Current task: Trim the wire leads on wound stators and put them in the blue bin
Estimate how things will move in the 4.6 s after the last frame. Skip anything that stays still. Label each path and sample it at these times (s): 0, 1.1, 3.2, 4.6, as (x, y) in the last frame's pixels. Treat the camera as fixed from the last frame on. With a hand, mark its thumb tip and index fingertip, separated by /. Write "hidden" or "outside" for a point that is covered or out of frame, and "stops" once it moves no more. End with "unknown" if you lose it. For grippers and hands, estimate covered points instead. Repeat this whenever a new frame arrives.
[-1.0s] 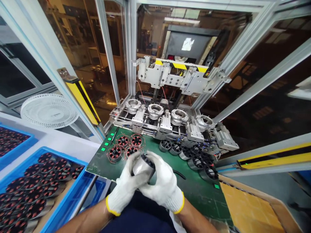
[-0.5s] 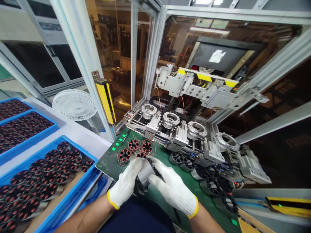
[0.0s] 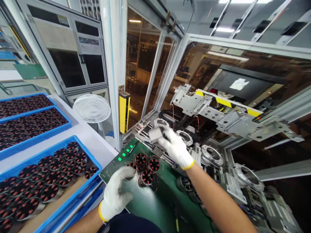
steel stator core with black insulators: (156, 134) (164, 119) (160, 124) (160, 124)
left hand: (132, 191)/(133, 174) (135, 190)/(131, 192) outside outside/(191, 219)
right hand: (160, 139)/(158, 130) (161, 122)/(164, 119) outside unknown

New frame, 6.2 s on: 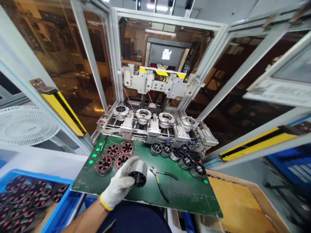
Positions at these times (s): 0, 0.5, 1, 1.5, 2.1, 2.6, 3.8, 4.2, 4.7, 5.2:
steel stator core: (138, 172) (144, 180) (145, 177) (137, 180) (141, 172) (141, 176) (144, 105) (144, 109) stops
black plastic insulator cap: hidden hidden (219, 211) (149, 185) (143, 169) (146, 167) hidden hidden hidden hidden
left hand: (133, 180)/(136, 159) (137, 184)/(147, 165) (150, 195)/(149, 165) (139, 200)/(138, 168) (139, 169)/(139, 161) (143, 179)/(138, 159) (121, 180)/(119, 184) (122, 178)/(119, 180) stops

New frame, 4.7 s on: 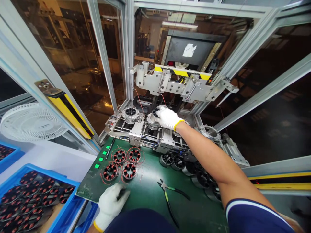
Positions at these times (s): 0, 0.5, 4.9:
left hand: (127, 191)/(124, 190) (127, 191)/(124, 190) (162, 227)/(167, 191)
right hand: (155, 119)/(157, 114) (154, 117)/(157, 116) outside

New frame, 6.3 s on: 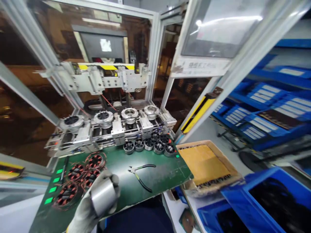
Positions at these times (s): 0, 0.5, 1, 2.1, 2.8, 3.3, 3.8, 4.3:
steel stator core: (104, 196) (113, 184) (113, 193) (107, 193) (109, 187) (109, 192) (103, 174) (128, 107)
black plastic insulator cap: hidden hidden (151, 192) (118, 193) (110, 177) (114, 179) hidden hidden
left hand: (88, 198)/(109, 174) (98, 188)/(114, 167) (114, 223)/(116, 176) (113, 212)/(109, 177) (100, 179)/(112, 173) (100, 183)/(112, 173) (81, 188)/(92, 177) (92, 198)/(92, 195)

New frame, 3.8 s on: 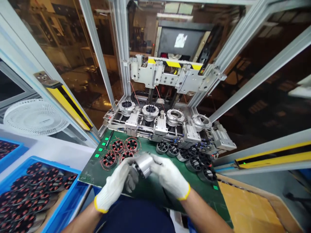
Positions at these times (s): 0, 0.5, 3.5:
steel stator core: (144, 164) (179, 110) hidden
yellow cardboard sheet: (250, 211) (250, 211) (157, 205)
left hand: (127, 165)/(132, 160) (123, 173)/(123, 171) (127, 184)/(123, 172)
right hand: (152, 163)/(146, 155) (181, 112)/(178, 110) (148, 199)/(149, 200)

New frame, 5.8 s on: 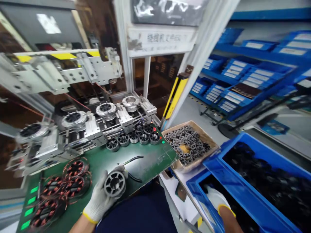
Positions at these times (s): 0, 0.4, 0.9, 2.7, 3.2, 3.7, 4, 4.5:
steel stator core: (115, 184) (110, 185) (110, 180) (85, 198) (92, 186) (88, 173) (80, 187) (78, 189)
black plastic insulator cap: hidden hidden (144, 170) (75, 214) hidden hidden hidden hidden
black plastic insulator cap: hidden hidden hidden hidden hidden (131, 163) (96, 182) (94, 184)
left hand: (108, 170)/(119, 169) (98, 187)/(112, 166) (114, 205)/(111, 164) (66, 206)/(89, 178) (71, 190)/(91, 168) (89, 181)/(93, 157) (96, 200)/(84, 167) (92, 203)/(82, 172)

